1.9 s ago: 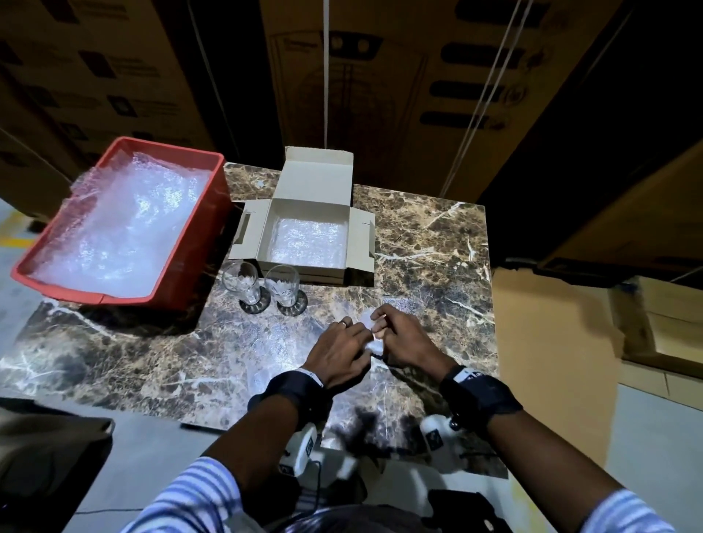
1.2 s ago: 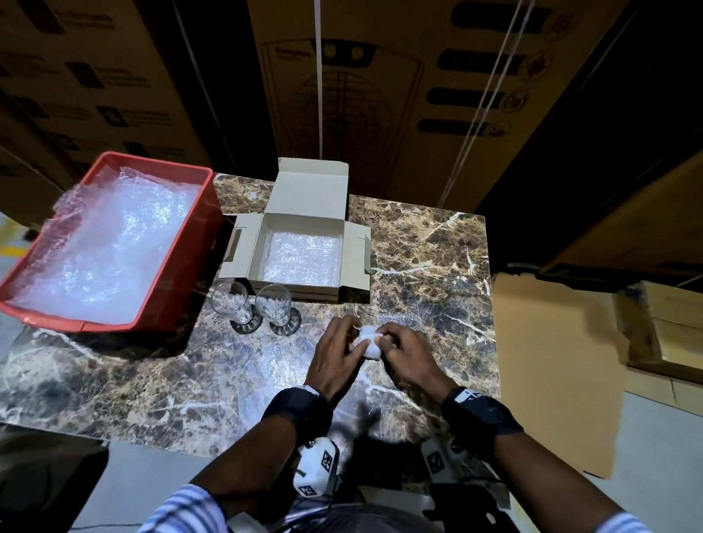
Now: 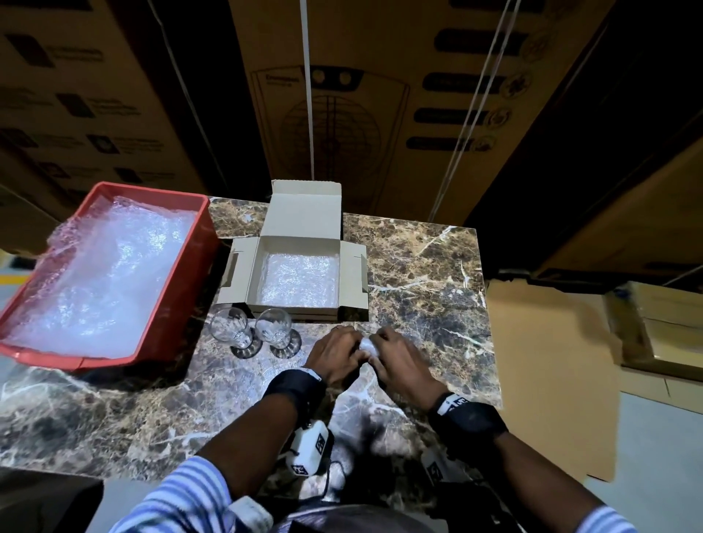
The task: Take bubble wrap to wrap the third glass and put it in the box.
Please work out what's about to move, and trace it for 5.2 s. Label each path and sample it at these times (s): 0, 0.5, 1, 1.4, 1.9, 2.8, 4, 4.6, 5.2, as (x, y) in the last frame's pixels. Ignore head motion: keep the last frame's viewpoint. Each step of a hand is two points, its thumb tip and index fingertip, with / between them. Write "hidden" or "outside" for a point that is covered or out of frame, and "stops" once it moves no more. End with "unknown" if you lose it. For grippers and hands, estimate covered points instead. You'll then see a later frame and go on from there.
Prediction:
small folded wad of bubble wrap: (368, 347) (335, 334) (268, 319) (263, 327) (263, 328) (269, 327) (263, 324) stops
left hand: (367, 349)/(362, 345) (329, 343)/(326, 318) (277, 348)/(269, 305) (271, 347)/(263, 323) (273, 344)/(264, 323) (275, 343)/(271, 313) (277, 341)/(272, 309) (275, 341)/(274, 310) (269, 343)/(275, 310)
right hand: (369, 352)/(371, 342) (339, 341)/(333, 327) (267, 327)/(272, 312) (264, 326)/(269, 314) (273, 326)/(272, 320) (285, 334)/(276, 332) (272, 349)/(278, 346) (266, 359)/(277, 348) (267, 358)/(264, 347)

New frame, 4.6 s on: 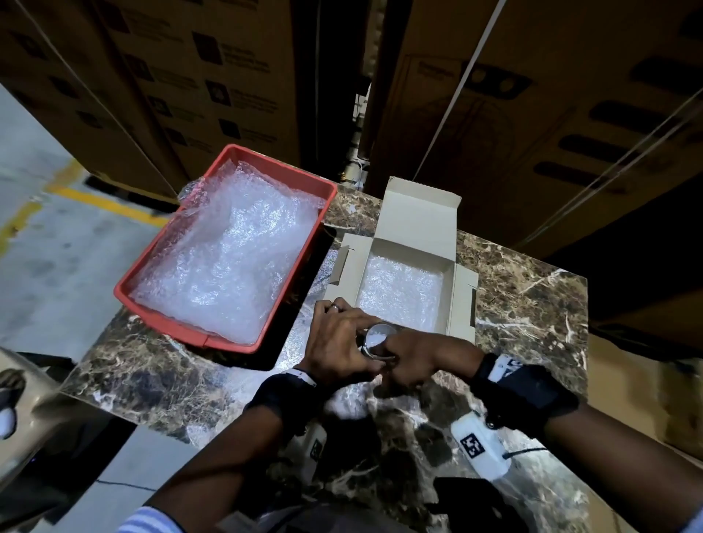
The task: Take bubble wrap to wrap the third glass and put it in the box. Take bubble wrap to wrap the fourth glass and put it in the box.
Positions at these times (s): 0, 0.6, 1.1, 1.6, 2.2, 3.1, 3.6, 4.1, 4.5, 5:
clear bubble wrap sheet: (231, 249) (231, 249) (231, 249) (231, 249) (231, 249) (231, 249) (231, 249) (231, 249) (231, 249) (244, 242)
left hand: (391, 365)/(388, 328) (380, 363)/(388, 327) (390, 368)/(385, 331) (386, 367)/(380, 335) (386, 367)/(380, 334) (272, 262)/(279, 247) (229, 258)/(224, 234) (248, 238)/(204, 205) (234, 238)/(224, 224) (200, 205)/(200, 200)
right hand: (380, 382)/(392, 372) (377, 378)/(377, 368) (377, 371)/(383, 362) (379, 369)/(381, 361) (378, 386)/(382, 368) (312, 260)/(302, 254) (244, 268)/(240, 237) (252, 270)/(249, 249) (253, 268)/(248, 244) (254, 273)/(249, 253)

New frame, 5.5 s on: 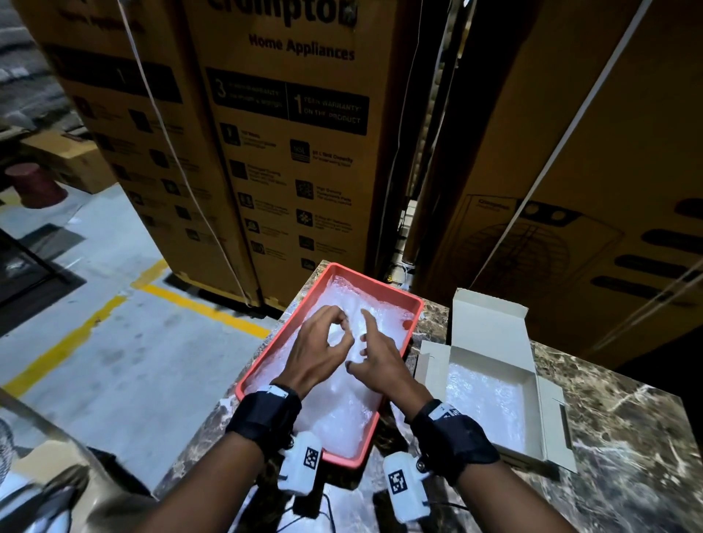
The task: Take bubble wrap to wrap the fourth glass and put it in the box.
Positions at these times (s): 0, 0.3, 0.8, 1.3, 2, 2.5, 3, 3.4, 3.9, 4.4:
clear bubble wrap sheet: (338, 352) (345, 348) (372, 333) (452, 370) outside outside outside outside outside outside
left hand: (346, 333)/(344, 333) (341, 311)/(341, 313) (357, 313)/(357, 310) (399, 306)/(403, 322) (565, 502)/(559, 431) outside outside outside outside outside
right hand: (346, 363)/(364, 307) (358, 350)/(361, 336) (426, 296)/(420, 310) (500, 348)/(510, 358) outside outside outside outside outside outside

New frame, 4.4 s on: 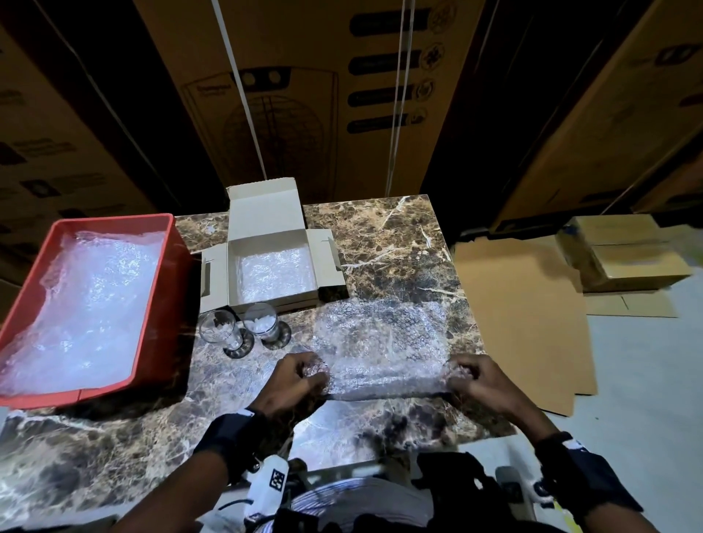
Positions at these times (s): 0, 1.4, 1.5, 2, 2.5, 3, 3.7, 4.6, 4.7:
clear bubble wrap sheet: (382, 352) (369, 335) (368, 335) (373, 335) stops
left hand: (328, 375)/(322, 373) (313, 358)/(309, 331) (313, 358)/(309, 328) (354, 345)/(358, 324) (357, 364)/(351, 326) (348, 371)/(329, 319) (340, 376)/(345, 362) (318, 342)/(321, 348) (317, 340)/(322, 342)
right hand: (444, 383)/(444, 380) (429, 314)/(426, 318) (430, 313)/(428, 315) (383, 332)/(387, 321) (375, 353)/(387, 321) (399, 340)/(417, 309) (396, 360)/(401, 365) (428, 373)/(417, 359) (431, 360)/(425, 349)

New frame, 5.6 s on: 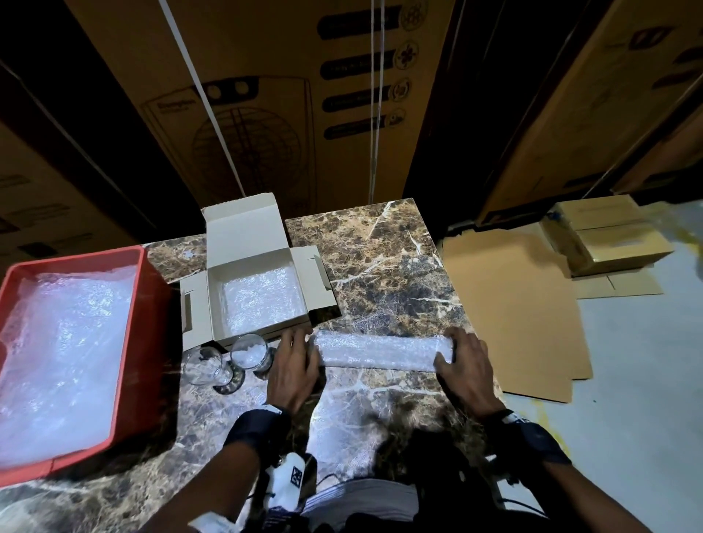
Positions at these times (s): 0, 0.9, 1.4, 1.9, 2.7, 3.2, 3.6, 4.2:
left hand: (316, 346)/(310, 335) (359, 393)/(355, 350) (334, 389)/(325, 342) (360, 381)/(362, 358) (333, 355)/(329, 362) (325, 343)/(325, 332) (375, 367)/(378, 336) (376, 397)/(368, 350)
right hand: (440, 356)/(447, 336) (387, 389)/(390, 349) (418, 380)/(426, 343) (397, 366)/(400, 367) (440, 367)/(444, 378) (440, 357)/(443, 361) (431, 362)/(422, 350) (437, 376)/(424, 361)

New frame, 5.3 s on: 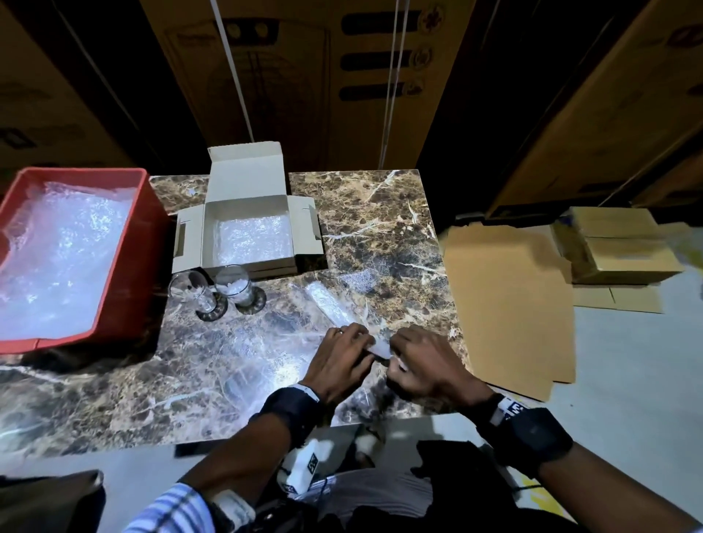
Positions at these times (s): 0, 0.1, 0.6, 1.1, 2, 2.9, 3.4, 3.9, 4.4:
clear bubble wrap sheet: (354, 324) (354, 332) (343, 322) (341, 319) (342, 318) (344, 316) (341, 312) (341, 302) (341, 301)
left hand: (372, 355)/(372, 344) (368, 356)/(368, 352) (352, 338)/(349, 344) (351, 336)/(340, 307) (338, 329)/(336, 307) (327, 327)/(327, 284) (348, 332)/(349, 324) (340, 308)/(334, 285) (337, 312)/(336, 303)
right hand: (395, 361)/(401, 361) (383, 363)/(391, 364) (358, 349)/(351, 322) (353, 333)/(360, 343) (341, 326)/(358, 334) (361, 348)/(356, 344) (351, 326)/(352, 329) (350, 305)/(352, 312) (346, 302)/(353, 308)

